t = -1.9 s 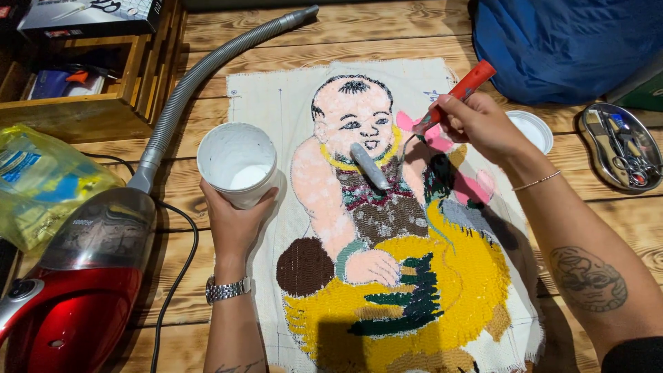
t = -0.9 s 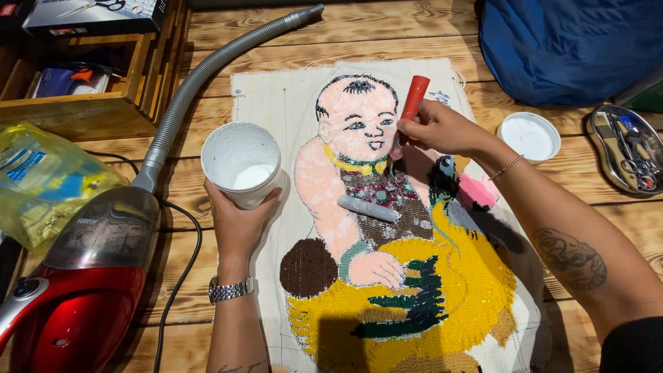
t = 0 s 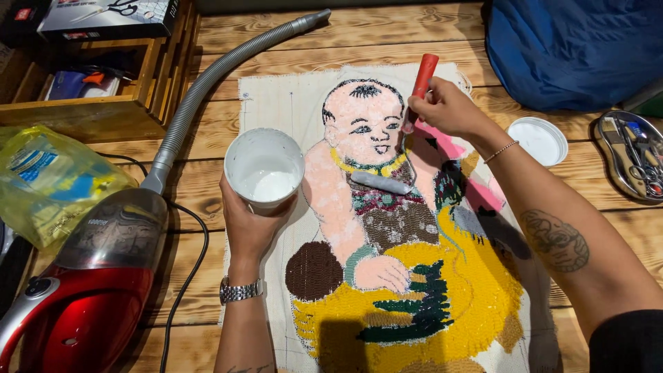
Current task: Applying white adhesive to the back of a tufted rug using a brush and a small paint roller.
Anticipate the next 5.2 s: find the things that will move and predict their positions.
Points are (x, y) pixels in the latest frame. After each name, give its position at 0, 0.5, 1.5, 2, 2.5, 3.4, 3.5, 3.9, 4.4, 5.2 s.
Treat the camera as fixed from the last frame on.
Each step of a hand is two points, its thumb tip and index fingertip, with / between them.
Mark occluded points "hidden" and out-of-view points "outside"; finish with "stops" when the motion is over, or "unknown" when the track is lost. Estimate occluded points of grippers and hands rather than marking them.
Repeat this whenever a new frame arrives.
white plastic tub of adhesive: (264, 169) (267, 169) (267, 170) (284, 179) (289, 183) (273, 174) (271, 174) (271, 172) (281, 180) (279, 186)
small paint roller with red handle: (409, 126) (405, 125) (430, 126) (430, 152) (466, 161) (355, 227) (349, 222) (338, 221) (342, 205) (329, 203)
right hand: (406, 105)/(412, 107) (405, 99)/(413, 101) (429, 99)/(437, 101) (428, 127)/(428, 130) (511, 116)/(492, 123) (393, 291)/(367, 275) (383, 288)/(361, 273) (364, 305)/(346, 265) (415, 246)/(366, 218) (399, 236)/(353, 203)

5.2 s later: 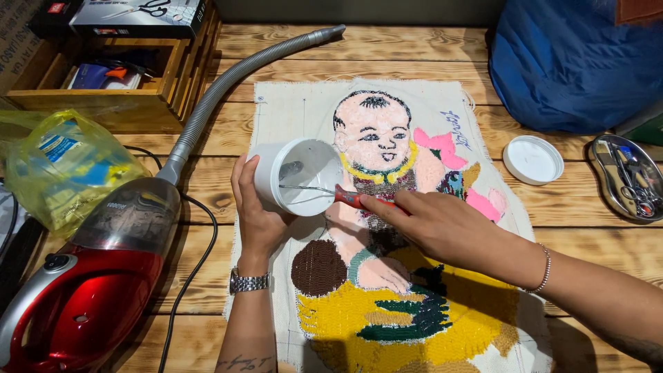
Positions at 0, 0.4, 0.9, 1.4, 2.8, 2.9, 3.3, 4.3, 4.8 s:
white plastic tub of adhesive: (295, 177) (288, 175) (294, 177) (270, 175) (263, 174) (260, 175) (269, 174) stops
small paint roller with red handle: (342, 195) (330, 201) (333, 200) (328, 205) (315, 198) (317, 199) (312, 194) (299, 168) (300, 180)
left hand: (314, 204)/(256, 156) (305, 197)/(244, 160) (310, 207)/(258, 159) (278, 199)/(236, 154) (272, 198)/(217, 155) (270, 195)/(213, 156) (279, 201)/(223, 155) (280, 194)/(220, 157) (282, 195)/(223, 158)
right hand: (406, 230)/(365, 195) (396, 250)/(358, 200) (377, 238)/(350, 198) (375, 244)/(356, 207) (363, 238)/(342, 201) (364, 241)/(342, 201) (362, 235)/(338, 193) (348, 185)/(327, 164) (353, 204)/(322, 176)

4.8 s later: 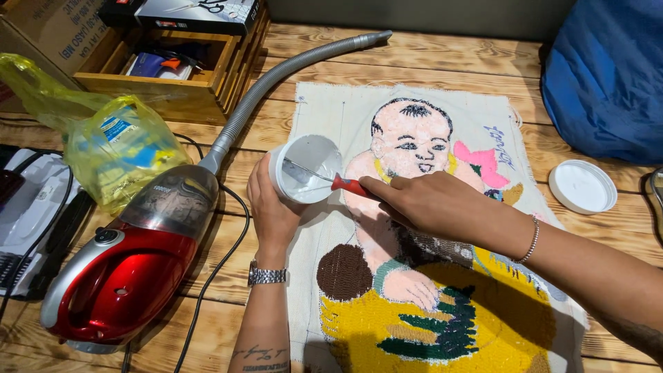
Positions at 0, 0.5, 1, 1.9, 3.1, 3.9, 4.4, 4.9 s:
white plastic tub of adhesive: (307, 169) (307, 175) (318, 176) (313, 185) (314, 187) (292, 163) (310, 165) (361, 172)
small paint roller with red handle: (340, 182) (341, 176) (345, 181) (341, 194) (338, 202) (356, 191) (414, 185) (460, 209)
left hand: (317, 195)/(266, 155) (318, 209)/(270, 154) (326, 205)/(285, 151) (318, 215)/(273, 157) (317, 214)/(278, 156) (313, 196)/(254, 155) (330, 200)/(274, 156) (371, 214)/(320, 159)
right hand: (391, 212)/(362, 181) (402, 189)/(368, 172) (395, 201)/(358, 175) (376, 217)/(359, 191) (364, 232)/(354, 204) (390, 235)/(381, 202) (454, 224)/(426, 203) (495, 254)/(469, 227)

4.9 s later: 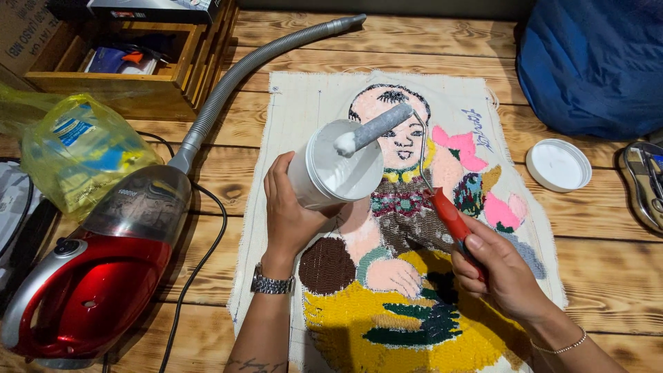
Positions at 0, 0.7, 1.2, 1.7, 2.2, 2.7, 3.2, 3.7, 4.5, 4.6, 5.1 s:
white plastic tub of adhesive: (336, 165) (328, 163) (302, 155) (299, 155) (299, 154) (297, 153) stops
small paint roller with red handle: (436, 197) (452, 210) (516, 226) (519, 210) (533, 217) (517, 196) (517, 182) (515, 178) (508, 158) (504, 155) (521, 168)
left hand: (348, 206)/(291, 153) (342, 203)/(284, 153) (328, 185)/(265, 151) (326, 187)/(264, 154) (328, 186)/(265, 151) (324, 186)/(262, 153) stops
right hand: (471, 239)/(446, 213) (464, 255)/(472, 227) (549, 270)/(529, 267) (552, 246)/(538, 258) (569, 255)/(543, 258) (548, 230)/(535, 241) (550, 216)/(533, 221) (542, 209)/(528, 220) (531, 186)/(519, 197) (525, 183)/(515, 194) (546, 199)/(533, 208)

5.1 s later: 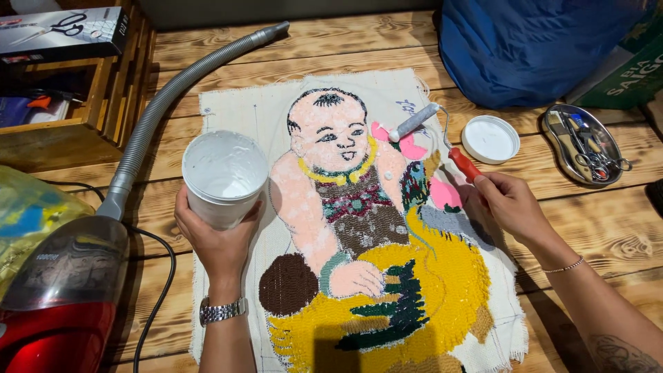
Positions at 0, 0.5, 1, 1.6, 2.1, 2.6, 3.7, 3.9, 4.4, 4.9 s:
small paint roller with red handle: (453, 153) (468, 155) (439, 145) (469, 151) (438, 163) (454, 179) (449, 199) (452, 190) (456, 189) (473, 188)
right hand: (478, 179)/(469, 189) (494, 182)/(486, 190) (462, 167)/(454, 175) (496, 182)/(488, 183) (467, 197)/(470, 169) (485, 214)/(486, 184) (483, 233)/(479, 208) (484, 227)/(482, 205) (489, 223)/(481, 209) (517, 211)/(491, 222)

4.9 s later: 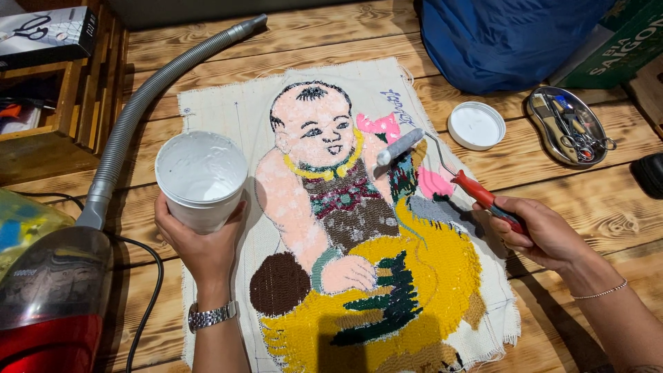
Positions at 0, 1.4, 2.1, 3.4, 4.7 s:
white plastic tub of adhesive: (201, 180) (201, 179) (200, 181) (200, 179) (216, 178)
small paint roller with red handle: (458, 178) (454, 168) (433, 164) (458, 190) (445, 157)
left hand: (247, 205)/(163, 190) (247, 204)/(163, 190) (246, 205)/(163, 191) (249, 205)/(163, 190) (267, 207)/(194, 187)
right hand: (501, 199)/(477, 211) (485, 196)/(475, 201) (463, 187)/(458, 204) (495, 218)/(483, 227) (469, 182)/(464, 201)

